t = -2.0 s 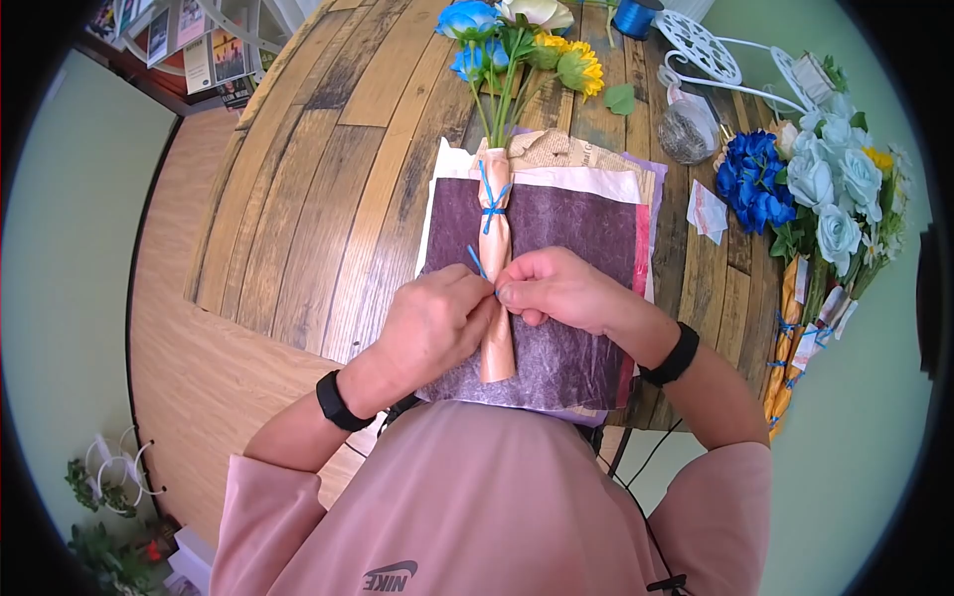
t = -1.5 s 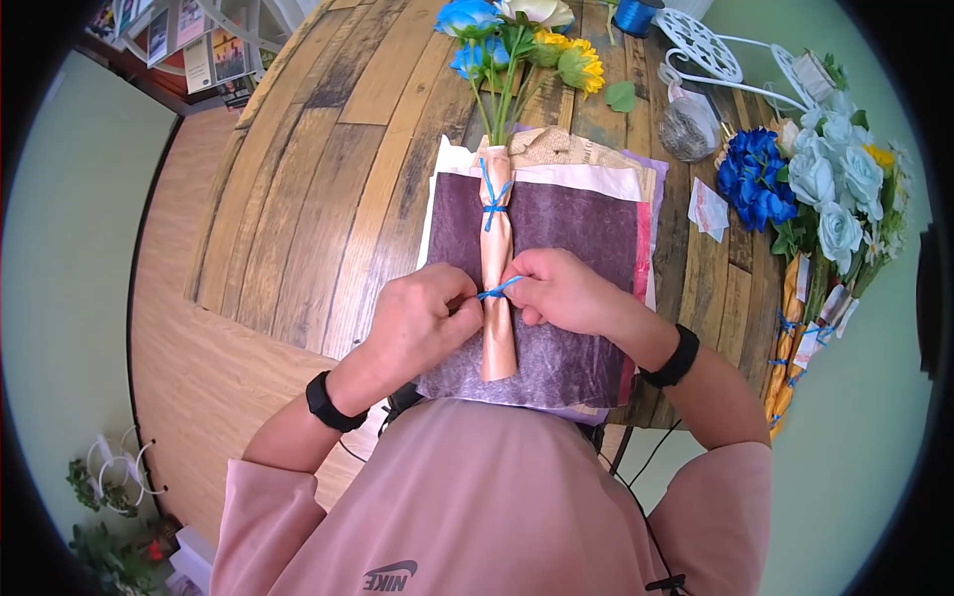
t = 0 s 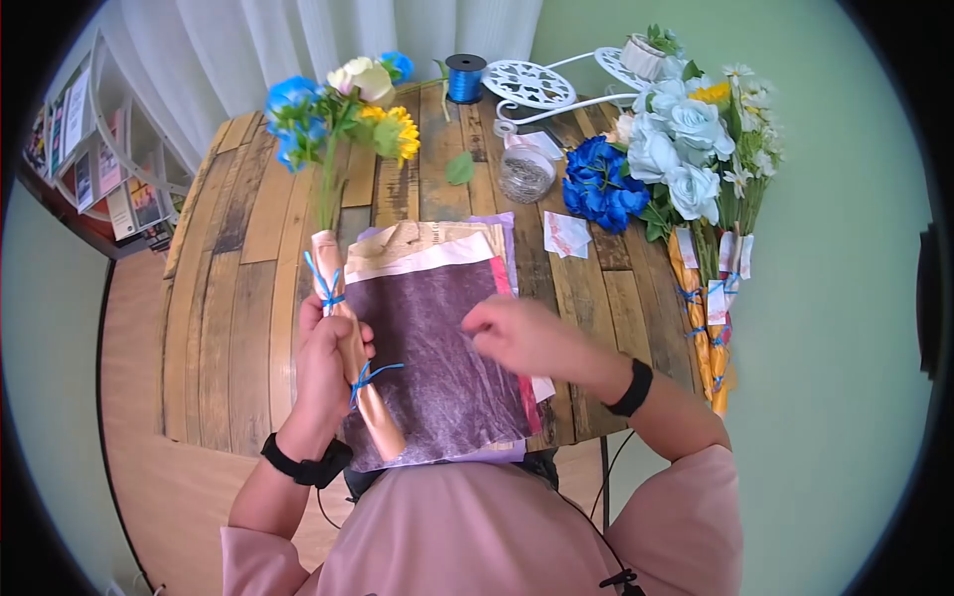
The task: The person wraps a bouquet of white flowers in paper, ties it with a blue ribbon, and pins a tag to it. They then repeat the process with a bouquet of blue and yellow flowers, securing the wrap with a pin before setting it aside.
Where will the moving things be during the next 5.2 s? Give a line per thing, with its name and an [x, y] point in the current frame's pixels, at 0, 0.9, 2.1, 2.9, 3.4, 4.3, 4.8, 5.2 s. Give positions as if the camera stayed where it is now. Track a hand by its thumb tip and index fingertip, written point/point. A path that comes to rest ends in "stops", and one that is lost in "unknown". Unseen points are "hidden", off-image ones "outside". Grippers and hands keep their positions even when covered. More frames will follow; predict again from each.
wrapped bouquet of blue and yellow flowers: [325, 241] [377, 278] [377, 277] [379, 276] [371, 274] [379, 278] [393, 274] [391, 285]
white and pink paper tag: [565, 234] [562, 230] [561, 231] [559, 225] [499, 255] [374, 316] [386, 326] [389, 324]
blue ribbon tie: [362, 381] [386, 403] [385, 403] [387, 402] [389, 406] [375, 423] stops
left hand: [346, 324]/[338, 297] [381, 332]/[387, 325] [382, 334]/[387, 327] [383, 332]/[387, 329] [382, 334]/[388, 315] [391, 349]/[385, 316] [376, 320]/[394, 323] [385, 328]/[393, 322]
right hand: [480, 341]/[473, 328] [569, 241]/[586, 231] [573, 249]/[571, 229] [561, 236]/[568, 236] [521, 236]/[507, 227] [384, 295]/[380, 290] [392, 307]/[386, 273] [395, 306]/[398, 286]

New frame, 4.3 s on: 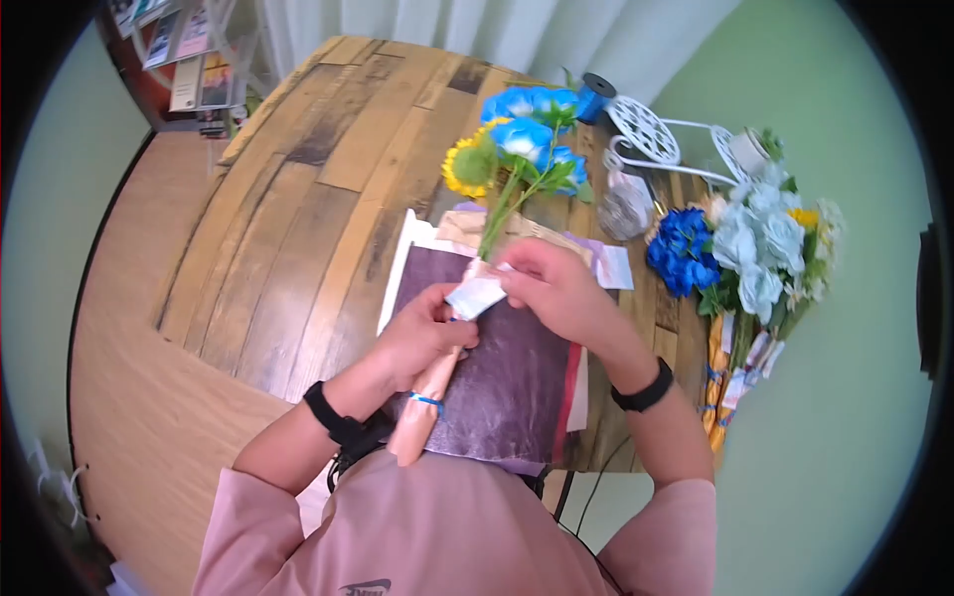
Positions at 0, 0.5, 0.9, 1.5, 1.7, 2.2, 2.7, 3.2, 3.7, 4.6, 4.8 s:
wrapped bouquet of blue and yellow flowers: [483, 258] [498, 259] [489, 268] [488, 272] [488, 273] [491, 272] [493, 277] [496, 280] [455, 256] [448, 249] [447, 249]
white and pink paper tag: [477, 295] [474, 307] [475, 306] [475, 313] [475, 314] [497, 294] [490, 330] [486, 317] [496, 294] [452, 284] [451, 283]
blue ribbon tie: [425, 399] [426, 401] [421, 401] [422, 403] [421, 403] [423, 403] [422, 406] [422, 412] [466, 405] [434, 400] [432, 400]
left hand: [472, 331]/[471, 296] [468, 298]/[479, 306] [470, 309]/[475, 305] [471, 297]/[480, 312] [466, 298]/[475, 310] [472, 299]/[480, 304] [476, 315]/[479, 311] [488, 314]/[482, 308] [467, 296]/[481, 291] [444, 270]/[463, 286] [441, 272]/[457, 289]
right hand: [498, 279]/[491, 271] [491, 292]/[492, 255] [490, 291]/[497, 273] [490, 295]/[498, 290] [491, 294]/[496, 289] [520, 296]/[512, 267] [509, 325]/[509, 321] [500, 334]/[492, 338] [514, 313]/[511, 317] [463, 300]/[461, 310] [464, 301]/[460, 309]

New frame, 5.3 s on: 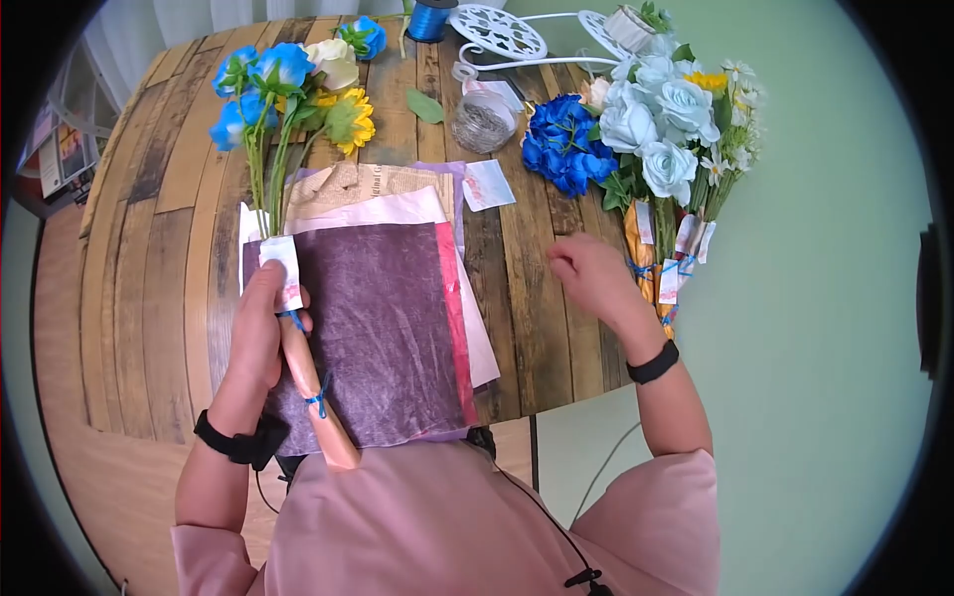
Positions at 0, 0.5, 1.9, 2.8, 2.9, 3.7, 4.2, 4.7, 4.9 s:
wrapped bouquet of blue and yellow flowers: [274, 235] [276, 234] [280, 234] [290, 244] [293, 245] [295, 245] stops
white and pink paper tag: [282, 271] [281, 271] [283, 271] [302, 284] [304, 286] [310, 290] [306, 282] stops
small metal paper clip: hidden hidden hidden [391, 270] [351, 265] [314, 241] stops
blue ribbon tie: [316, 398] [314, 396] [319, 395] [293, 415] [294, 417] [301, 422] stops
left hand: [272, 259]/[293, 276] [274, 259]/[299, 266] [279, 259]/[298, 269] [291, 276]/[287, 250] [293, 278]/[290, 251] [292, 287]/[284, 274] [297, 286]/[291, 280] [310, 287]/[297, 271] [312, 286]/[296, 267]
right hand: [556, 264]/[555, 257] [539, 317]/[541, 287] [542, 402]/[543, 392] [404, 270]/[393, 262] [361, 265]/[353, 258] [328, 233]/[318, 222] [334, 234]/[328, 227] [389, 259]/[375, 250] [369, 254]/[345, 242]

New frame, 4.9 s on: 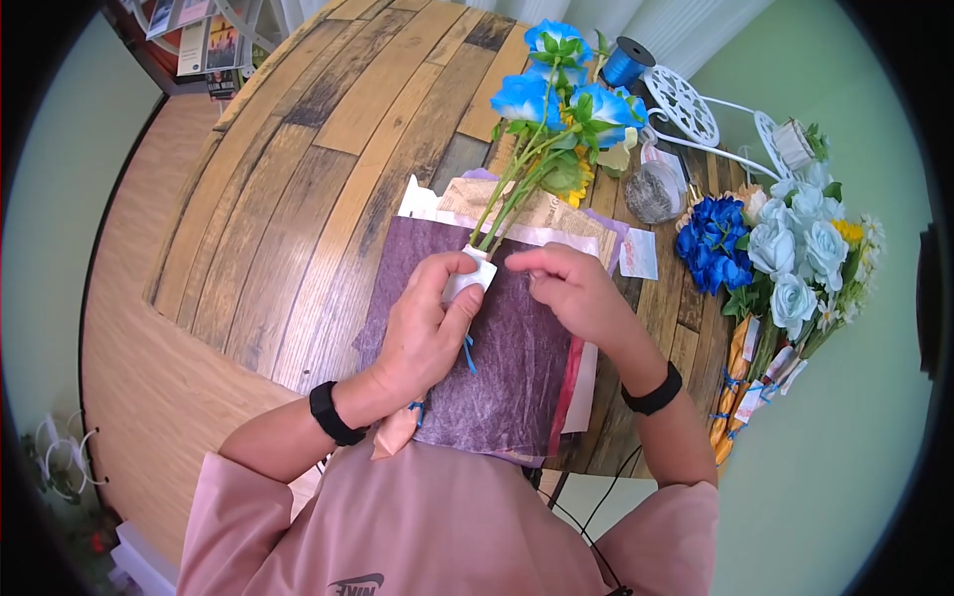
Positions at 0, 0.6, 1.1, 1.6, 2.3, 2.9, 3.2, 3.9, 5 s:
wrapped bouquet of blue and yellow flowers: [479, 247] [482, 248] [482, 249] [485, 253] [482, 258] [480, 260] [482, 260] stops
white and pink paper tag: [471, 283] [473, 286] [475, 288] [485, 288] [478, 303] [477, 304] [480, 305] [470, 292] [474, 296]
small metal paper clip: [496, 252] [495, 253] [492, 255] [494, 258] [486, 265] [483, 266] [485, 267] [490, 270] [493, 273]
right hand: [534, 282]/[517, 262] [506, 247]/[493, 234] [512, 240]/[497, 230] [509, 240]/[494, 231] [497, 253]/[490, 242] [496, 261]/[487, 255] [499, 258]/[489, 249] [507, 263]/[498, 254] [506, 262]/[500, 260]

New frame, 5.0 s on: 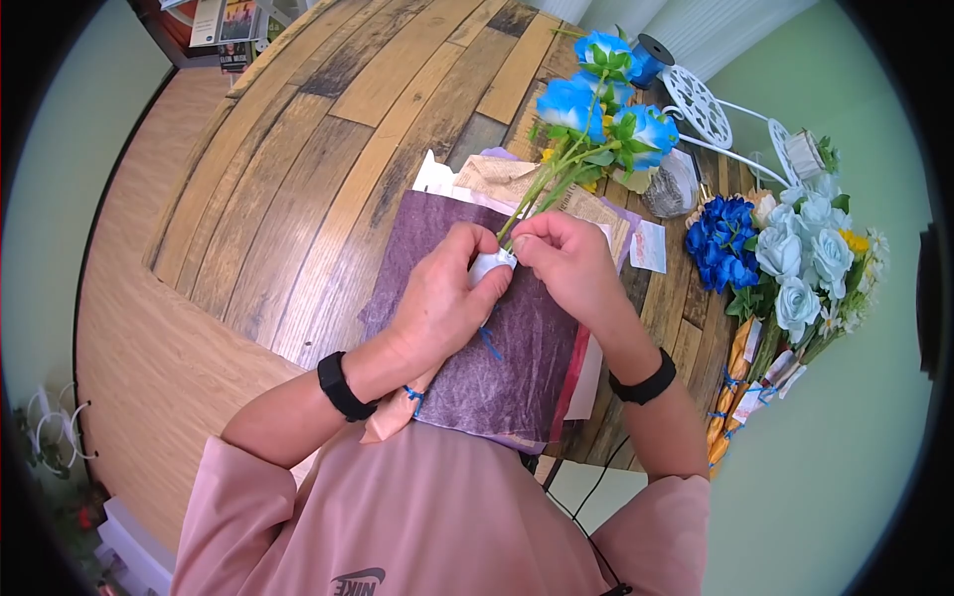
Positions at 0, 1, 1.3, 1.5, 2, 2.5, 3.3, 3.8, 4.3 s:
small metal paper clip: [510, 250] [508, 258] [516, 261] [514, 260] [509, 264] [510, 261] [509, 265] [513, 266] [516, 270]
right hand: [523, 239]/[517, 238] [526, 255]/[520, 244] [531, 255]/[525, 248] [527, 254]/[523, 256] [521, 265]/[517, 270] [524, 262]/[518, 257] [542, 257]/[529, 237] [534, 271]/[522, 249] [534, 278]/[523, 259]

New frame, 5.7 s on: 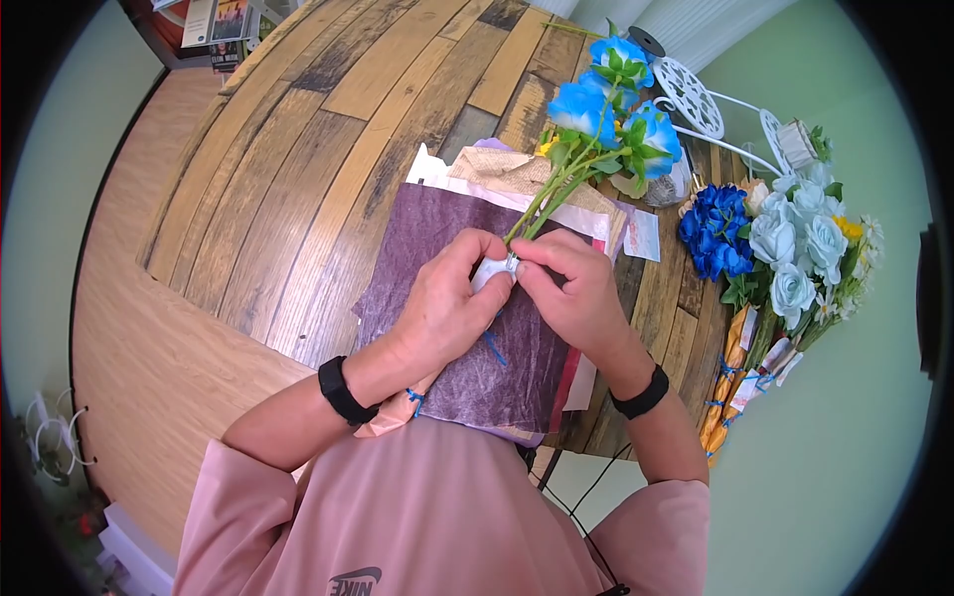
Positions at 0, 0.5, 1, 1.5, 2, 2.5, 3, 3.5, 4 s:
wrapped bouquet of blue and yellow flowers: [511, 249] [513, 248] [511, 241] [525, 239] [535, 215] [567, 216] [718, 214] [836, 398] [806, 378]
white and pink paper tag: [492, 274] [494, 275] [497, 268] [506, 277] [518, 263] [566, 292] [707, 280] [814, 427] [792, 399]
small metal paper clip: [511, 262] [513, 263] [512, 252] [526, 253] [542, 232] [586, 247] [727, 232] [834, 407] hidden
blue ribbon tie: [414, 396] [416, 396] [414, 391] [420, 398] [444, 413] hidden hidden hidden hidden
left hand: [506, 276]/[497, 256] [507, 276]/[498, 258] [500, 271]/[491, 236] [513, 290]/[525, 251] [531, 293]/[538, 229] [585, 307]/[568, 208] [599, 333]/[605, 280] [633, 404]/[643, 376] [630, 404]/[637, 384]
right hand: [528, 267]/[521, 246] [529, 271]/[520, 251] [540, 262]/[533, 230] [555, 277]/[552, 249] [516, 333]/[510, 296] [480, 389]/[486, 343] [671, 377]/[677, 353] [770, 454]/[776, 442] [763, 427]/[766, 417]

